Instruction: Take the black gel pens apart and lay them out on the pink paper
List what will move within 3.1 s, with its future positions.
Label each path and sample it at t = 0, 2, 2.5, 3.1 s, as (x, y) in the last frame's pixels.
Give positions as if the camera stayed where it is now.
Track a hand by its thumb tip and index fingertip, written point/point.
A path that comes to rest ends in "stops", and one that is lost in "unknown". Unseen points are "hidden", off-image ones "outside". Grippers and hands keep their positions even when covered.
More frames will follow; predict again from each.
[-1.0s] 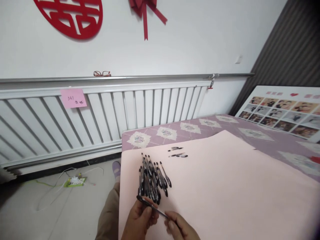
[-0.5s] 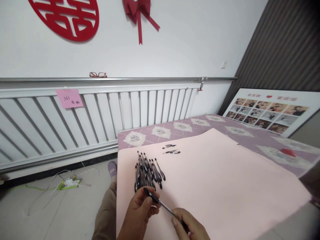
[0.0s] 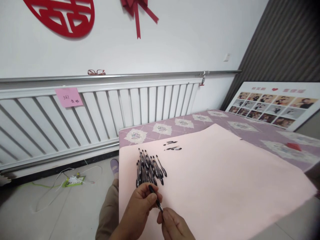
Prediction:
black gel pen: (157, 201) (155, 192) (163, 187) (157, 199)
black pen cap: (151, 189) (160, 187) (173, 195) hidden
left hand: (156, 194)/(156, 190) (156, 199)/(159, 202) (144, 184)/(138, 171) (153, 170)/(157, 175)
right hand: (163, 209)/(159, 222) (170, 201)/(167, 197) (173, 193)/(171, 193) (158, 202)/(154, 207)

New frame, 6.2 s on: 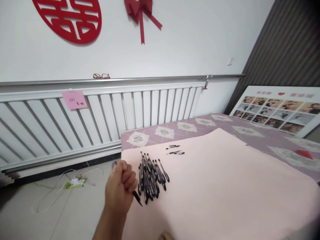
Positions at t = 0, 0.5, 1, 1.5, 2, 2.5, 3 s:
black gel pen: (134, 193) (153, 204) (157, 193) (164, 196) (167, 197) stops
black pen cap: hidden hidden (177, 216) (191, 214) (197, 215) (202, 213) (203, 214)
left hand: (131, 163)/(133, 173) (142, 170)/(145, 176) (146, 178)/(151, 174) (151, 187)/(153, 182) (153, 187)/(155, 188) (155, 189)/(156, 185) (157, 191)/(157, 188)

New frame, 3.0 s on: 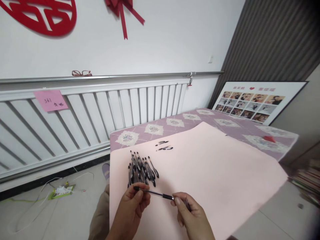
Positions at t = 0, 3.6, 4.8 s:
black pen cap: (187, 205) (180, 214) (180, 211)
right hand: (175, 195)/(173, 197) (168, 209)/(166, 208) (170, 205)/(171, 210)

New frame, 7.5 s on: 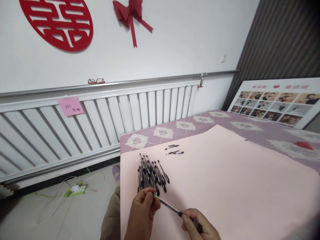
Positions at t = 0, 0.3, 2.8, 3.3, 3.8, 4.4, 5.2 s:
black gel pen: (167, 205) (166, 203) (158, 208) (159, 208) (159, 202) (156, 198) (157, 199)
black pen cap: hidden (193, 226) hidden hidden (184, 225) (187, 221) (187, 221)
left hand: (152, 190)/(153, 190) (149, 190)/(148, 187) (156, 195)/(155, 195) (157, 195)/(156, 197) (156, 194)/(155, 194) (153, 192)/(153, 190) (154, 193)/(153, 191)

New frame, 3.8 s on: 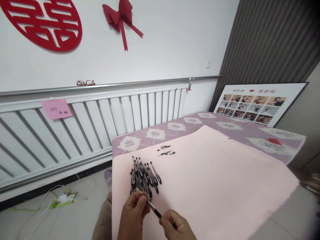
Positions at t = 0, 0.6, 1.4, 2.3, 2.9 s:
black gel pen: (150, 203) (146, 199) (147, 200) (143, 196) (146, 199)
black pen cap: (173, 223) (175, 219) (175, 219) (177, 217) (178, 217)
left hand: (146, 195)/(145, 196) (143, 194)/(143, 192) (144, 195)/(144, 193) (140, 190)/(139, 190) (143, 195)/(142, 194)
right hand: (159, 216)/(164, 227) (162, 210)/(166, 222) (162, 209)/(166, 222) (165, 211)/(168, 219) (166, 209)/(164, 206)

